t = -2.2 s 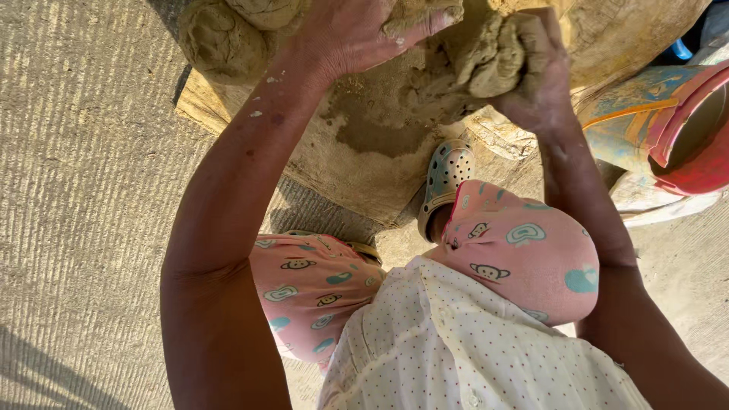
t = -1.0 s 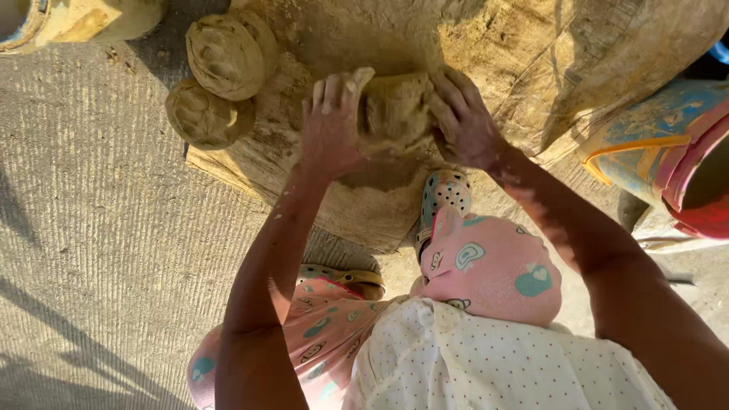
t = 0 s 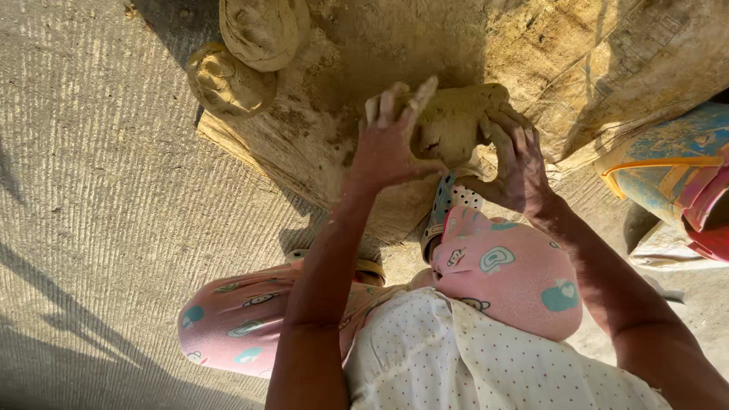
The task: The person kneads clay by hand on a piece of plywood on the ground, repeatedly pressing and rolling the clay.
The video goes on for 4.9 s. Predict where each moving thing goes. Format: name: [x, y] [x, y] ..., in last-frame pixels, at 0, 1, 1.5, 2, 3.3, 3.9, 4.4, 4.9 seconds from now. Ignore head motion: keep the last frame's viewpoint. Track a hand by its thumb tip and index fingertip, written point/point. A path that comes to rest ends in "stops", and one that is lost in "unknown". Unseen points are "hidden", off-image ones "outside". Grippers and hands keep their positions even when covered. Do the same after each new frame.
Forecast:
large kneaded clay lump: [452, 120] [449, 129] [417, 12] [437, 131] [438, 82] [391, 139] [405, 130] [365, 48]
left hand: [434, 157]/[411, 93] [409, 163]/[428, 116] [382, 34]/outside [415, 151]/[445, 131] [406, 100]/[404, 68] [408, 179]/[396, 126] [383, 152]/[369, 103] [367, 125]/[327, 93]
right hand: [456, 174]/[482, 111] [438, 177]/[464, 118] [444, 28]/outside [443, 165]/[469, 114] [457, 103]/[476, 56] [467, 58]/[480, 44] [410, 149]/[416, 104] [398, 74]/[415, 42]

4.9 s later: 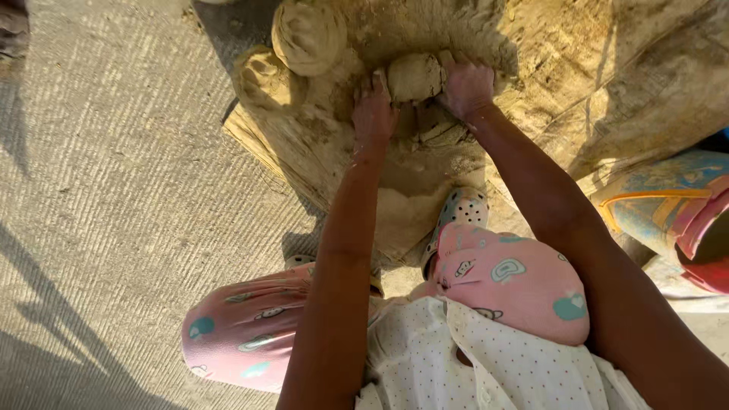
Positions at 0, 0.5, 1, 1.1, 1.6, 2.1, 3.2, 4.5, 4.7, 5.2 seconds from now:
large kneaded clay lump: [415, 77] [477, 159] [455, 109] [464, 137] [475, 71] [467, 87] [477, 48] [467, 126] [467, 124] [471, 117]
left hand: [404, 141]/[375, 109] [448, 165]/[467, 134] [430, 132]/[416, 100] [435, 151]/[424, 121] [439, 136]/[400, 98] [444, 124]/[433, 76] [435, 65]/[443, 29] [437, 145]/[440, 128] [441, 143]/[443, 130] [444, 131]/[430, 88]
right hand: [437, 104]/[455, 81] [497, 182]/[536, 128] [485, 118]/[511, 90] [490, 148]/[522, 120] [463, 117]/[465, 77] [482, 102]/[498, 48] [488, 75]/[512, 26] [480, 163]/[497, 131] [482, 159]/[498, 126] [486, 151]/[501, 121]

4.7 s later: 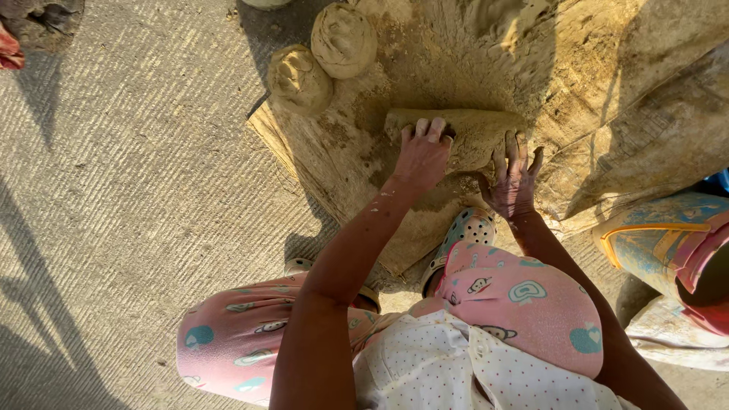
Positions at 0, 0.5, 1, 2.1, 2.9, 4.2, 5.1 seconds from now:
large kneaded clay lump: [465, 137] [469, 129] [465, 129] [466, 149] [470, 106] [472, 147] [432, 119]
left hand: [438, 153]/[441, 140] [443, 140]/[432, 96] [439, 111]/[416, 73] [456, 171]/[438, 112] [437, 139]/[425, 92] [443, 162]/[460, 130] [400, 145]/[390, 109]
right hand: [477, 173]/[495, 141] [482, 165]/[498, 136] [477, 167]/[494, 136] [473, 176]/[491, 122] [476, 129]/[504, 76] [486, 175]/[512, 114] [465, 125]/[465, 89]

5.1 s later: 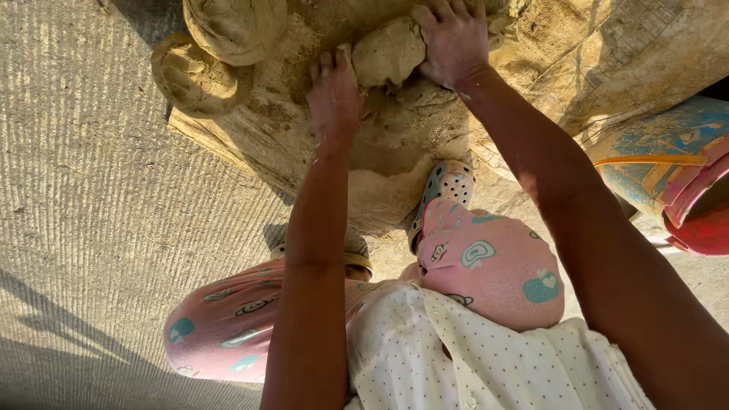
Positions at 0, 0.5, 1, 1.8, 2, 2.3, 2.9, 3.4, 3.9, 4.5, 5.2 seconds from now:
large kneaded clay lump: [390, 52] [434, 110] [426, 92] [388, 103] [404, 89] [387, 73] [315, 111] [315, 111] [315, 111] [388, 84] [252, 160]
rounded clay ball: hidden hidden hidden hidden hidden [487, 75] [422, 50] [356, 78] [344, 88] [340, 108] [340, 86]
left hand: [360, 90]/[339, 48] [405, 130]/[377, 98] [420, 100]/[383, 57] [436, 107]/[411, 74] [429, 83]/[402, 55] [428, 59]/[401, 32] [359, 46]/outside [358, 52]/[331, 34] [303, 71]/[336, 34] [293, 115]/[312, 84] [292, 97]/[316, 59]
right hand: [430, 52]/[423, 5] [441, 116]/[471, 77] [441, 140]/[448, 89] [462, 103]/[447, 44] [461, 92]/[455, 47] [465, 83]/[473, 47] [458, 59]/[430, 44] [394, 115]/[383, 68] [358, 106]/[335, 70] [428, 108]/[428, 45] [384, 116]/[370, 55]

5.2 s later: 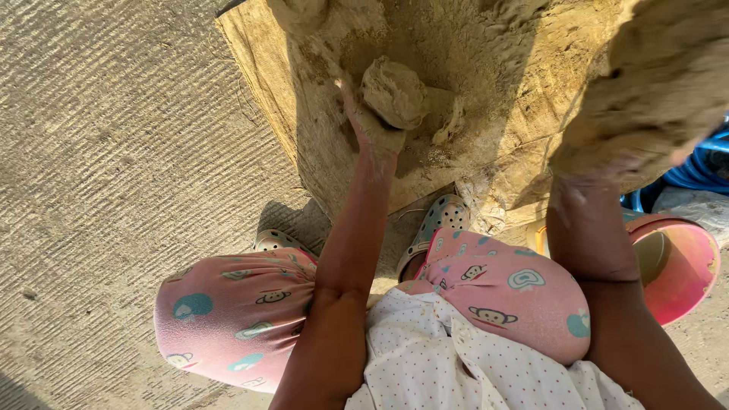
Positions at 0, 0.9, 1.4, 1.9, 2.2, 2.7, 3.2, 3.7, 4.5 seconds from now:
rounded clay ball: [394, 93] [487, 100] [491, 115] [499, 100] [480, 116] [479, 115] [465, 114] [452, 110] [392, 99]
left hand: [351, 82]/[384, 63] [433, 71]/[466, 64] [442, 79]/[477, 73] [447, 78]/[484, 73] [435, 82]/[472, 78] [435, 82]/[472, 73] [414, 87]/[462, 82] [409, 92]/[445, 82] [345, 90]/[376, 72]
right hand: [488, 112]/[506, 63] [551, 92]/[546, 53] [555, 84]/[526, 50] [579, 72]/[541, 40] [544, 94]/[514, 66] [577, 90]/[529, 44] [487, 145]/[485, 77] [468, 109]/[464, 97] [441, 88]/[434, 75]

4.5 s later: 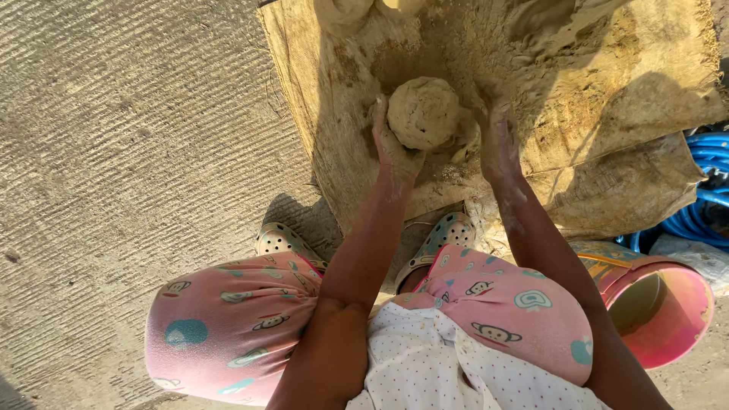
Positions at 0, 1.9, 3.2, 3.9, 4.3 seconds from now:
small clay chunk: hidden hidden [529, 146] [526, 101] [487, 117]
left hand: [378, 96]/[412, 82] [410, 90]/[394, 67] [434, 88]/[442, 80] [512, 152]/[519, 60] [478, 82]/[481, 87]
right hand: [477, 111]/[470, 95] [461, 160]/[458, 78] [480, 175]/[501, 157] [481, 131]/[512, 103] [478, 158]/[506, 121]

